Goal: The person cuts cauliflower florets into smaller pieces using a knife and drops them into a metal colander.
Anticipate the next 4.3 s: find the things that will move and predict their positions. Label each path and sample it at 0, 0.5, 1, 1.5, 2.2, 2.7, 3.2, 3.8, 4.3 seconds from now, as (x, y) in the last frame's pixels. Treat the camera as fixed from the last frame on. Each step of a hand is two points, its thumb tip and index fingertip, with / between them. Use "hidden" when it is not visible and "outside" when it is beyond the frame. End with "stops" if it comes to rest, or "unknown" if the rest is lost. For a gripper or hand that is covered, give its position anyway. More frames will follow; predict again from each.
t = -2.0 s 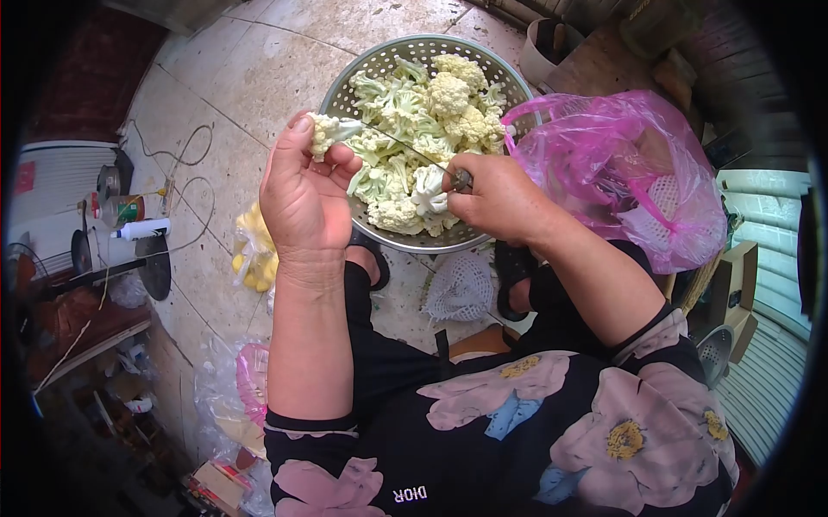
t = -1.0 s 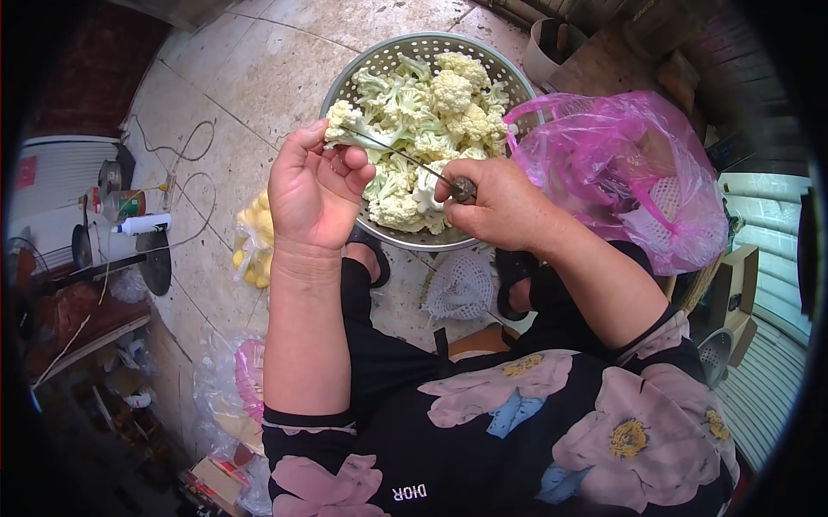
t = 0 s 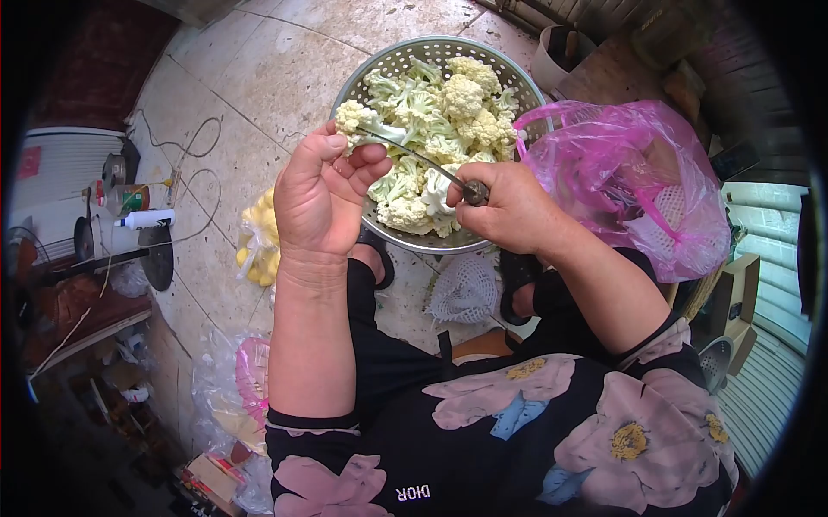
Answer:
curved knife with wooden handle: (432, 164) (431, 167) (429, 157) (429, 159) (428, 171) (436, 176) (439, 153) (416, 174) (401, 184)
small cauliflower floret: (364, 124) (360, 121) (420, 145) (431, 151) (381, 154) (327, 138) hidden hidden hidden
left hand: (333, 139)/(349, 120) (343, 132)/(345, 124) (422, 160)/(414, 154) (420, 160)/(409, 160) (372, 154)/(366, 155) (304, 140)/(302, 143) (366, 136)/(350, 115) (276, 206)/(270, 202) (347, 233)/(334, 215)
right hand: (463, 213)/(458, 203) (467, 207)/(462, 196) (470, 202)/(468, 192) (470, 203)/(468, 192) (471, 214)/(467, 207) (479, 219)/(475, 211) (473, 202)/(473, 191) (433, 221)/(433, 207) (409, 221)/(406, 205)

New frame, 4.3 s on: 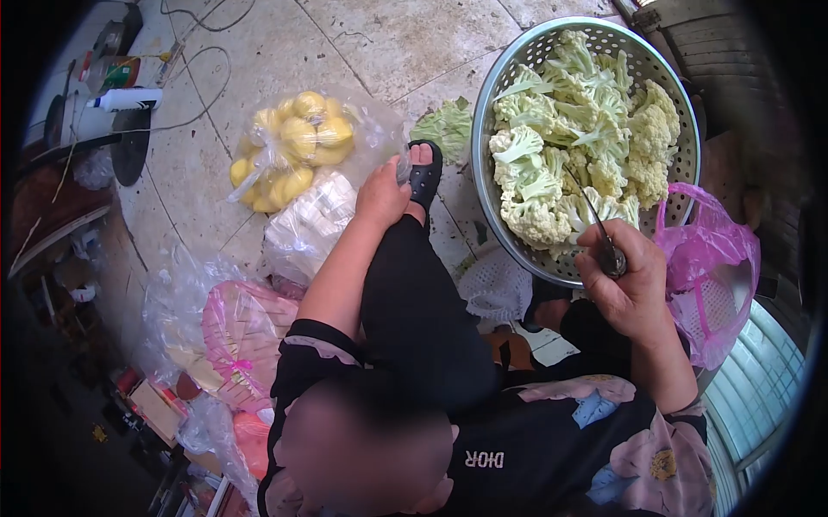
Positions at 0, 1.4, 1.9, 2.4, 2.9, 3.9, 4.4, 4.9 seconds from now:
curved knife with wooden handle: (593, 213) (596, 218) (624, 216) (726, 252) (723, 266) (731, 208) (744, 225) (730, 228)
green-stemmed cauliflower floret: (517, 151) (517, 151) (517, 151) (517, 151) (517, 166) (618, 160) (645, 198) (630, 165)
left hand: (404, 186)/(391, 156) (364, 128)/(365, 125) (356, 126)/(354, 117) (574, 141)/(550, 79) (533, 222)/(544, 178) (675, 214)/(661, 181) (717, 245)/(712, 205) (719, 225)/(705, 207)
right hand: (583, 263)/(591, 245) (576, 239)/(583, 218) (598, 272)/(609, 250) (687, 304)/(691, 287) (699, 309)/(702, 291) (700, 269)/(701, 237) (721, 287)/(708, 247) (710, 282)/(695, 255)

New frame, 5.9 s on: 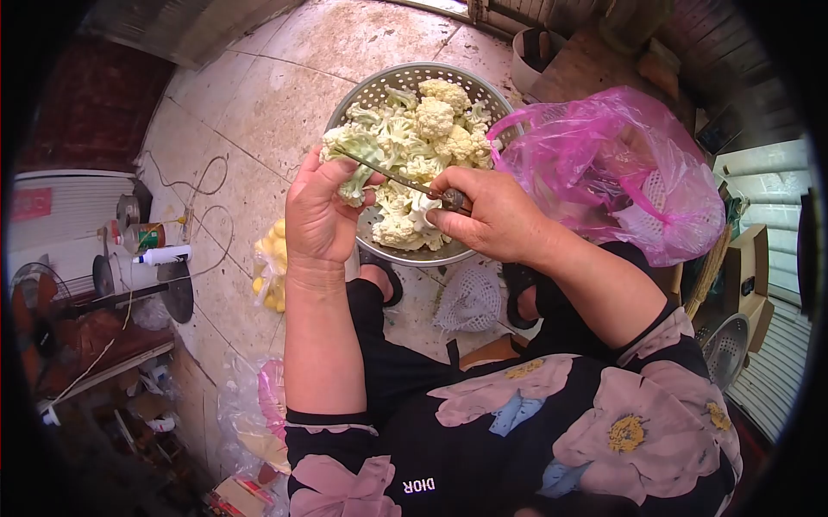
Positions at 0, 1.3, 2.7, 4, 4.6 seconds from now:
curved knife with wooden handle: (401, 180) (410, 175) (417, 163) (403, 215) (411, 220)
green-stemmed cauliflower floret: (353, 158) (407, 169) (317, 201) (322, 194) (335, 203)
left hand: (347, 161)/(347, 136) (415, 183)/(383, 166) (290, 188)/(306, 179) (291, 194)/(309, 156) (322, 221)/(306, 176)
right hand: (435, 216)/(440, 195) (448, 208)/(452, 196) (447, 194)/(455, 181) (446, 234)/(442, 219) (448, 233)/(445, 215)

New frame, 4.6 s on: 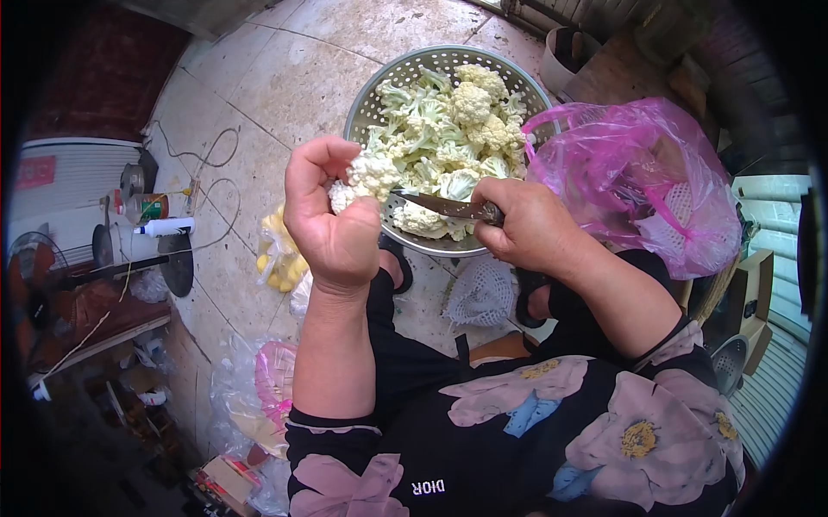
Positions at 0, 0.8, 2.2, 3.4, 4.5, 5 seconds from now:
curved knife with wooden handle: (446, 207) (471, 179) (451, 174) (454, 177) (449, 205) (484, 132)
green-stemmed cauliflower floret: (366, 181) (434, 160) (375, 129) (400, 140) (350, 130) (473, 180)
left hand: (358, 199)/(345, 147) (426, 170)/(412, 134) (338, 126)/(357, 123) (388, 134)/(380, 141) (339, 138)/(328, 134) (466, 171)/(453, 170)
right hand: (484, 225)/(482, 205) (492, 205)/(500, 189) (484, 209)/(488, 193) (488, 211)/(491, 199) (484, 236)/(485, 225) (468, 201)/(467, 184)

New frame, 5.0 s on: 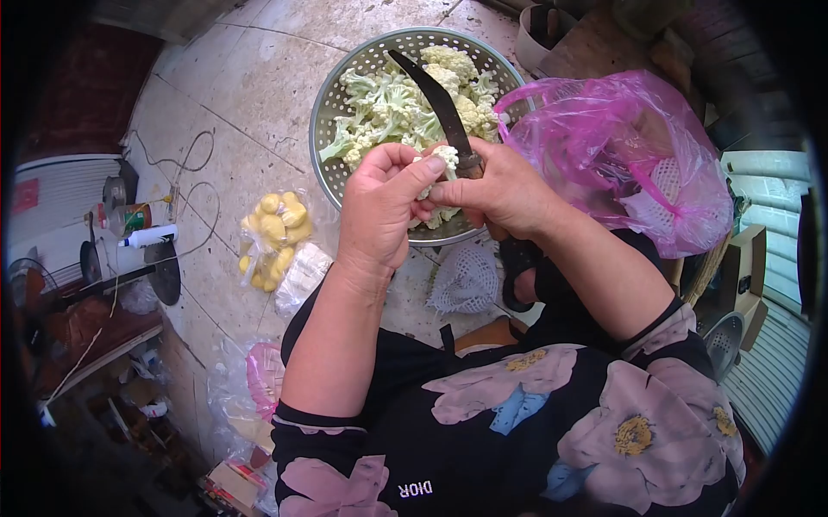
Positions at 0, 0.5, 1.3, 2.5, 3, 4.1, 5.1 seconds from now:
curved knife with wooden handle: (446, 114) (423, 113) (459, 81) (479, 68) (485, 60) (457, 90) (403, 154)
green-stemmed cauliflower floret: (437, 165) (324, 136) hidden hidden hidden hidden hidden
large cauliflower chunk: hidden hidden (442, 179) (431, 122) (417, 139) (417, 163) (417, 163)
small round cauliflower floret: hidden hidden hidden hidden hidden (417, 135) (368, 126)
left hand: (428, 156)/(415, 156) (313, 123)/(309, 123) (440, 197)/(420, 170) (379, 111)/(405, 98) (408, 134)/(391, 105) (400, 141)/(403, 126) (360, 141)/(357, 128)
right hand: (432, 188)/(433, 170) (415, 182)/(414, 150) (447, 145)/(444, 129) (461, 122)/(458, 107) (461, 127)/(456, 106) (441, 152)/(436, 115) (442, 200)/(437, 179)

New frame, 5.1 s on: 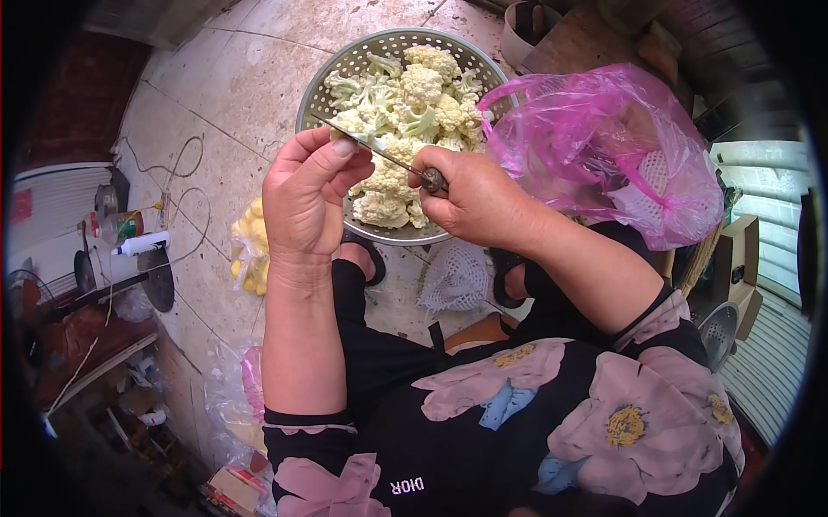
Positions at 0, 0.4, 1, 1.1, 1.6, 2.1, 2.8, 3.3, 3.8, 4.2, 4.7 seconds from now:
curved knife with wooden handle: (386, 155) (389, 148) (385, 160) (390, 180) (407, 122) (445, 84) (459, 78) (437, 96) (500, 65) (453, 85) (438, 93)
large cauliflower chunk: (392, 165) (392, 165) (392, 165) (392, 165) (397, 161) (410, 163) (378, 150) (412, 171) (396, 177) (380, 226) (387, 201)
small round cauliflower floret: (349, 129) (385, 140) (304, 133) (280, 129) hidden hidden hidden hidden hidden hidden hidden
small long-stemmed cauliflower floret: hidden hidden hidden hidden hidden hidden hidden hidden (465, 96) (423, 135) (417, 135)
left hand: (341, 144)/(339, 131) (380, 159)/(370, 146) (294, 147)/(286, 135) (272, 146)/(264, 134) (401, 177)/(366, 145) (385, 165)/(380, 133) (331, 145)/(383, 125) (369, 176)/(404, 134) (347, 211)/(382, 135) (340, 142)/(355, 182) (352, 120)/(377, 150)
right hand: (425, 200)/(420, 179) (430, 195)/(425, 178) (434, 207)/(426, 194) (437, 213)/(429, 201) (439, 175)/(435, 165) (436, 145)/(438, 125) (431, 140)/(426, 135) (429, 183)/(421, 153) (453, 138)/(449, 130) (438, 159)/(434, 149) (439, 160)/(434, 150)

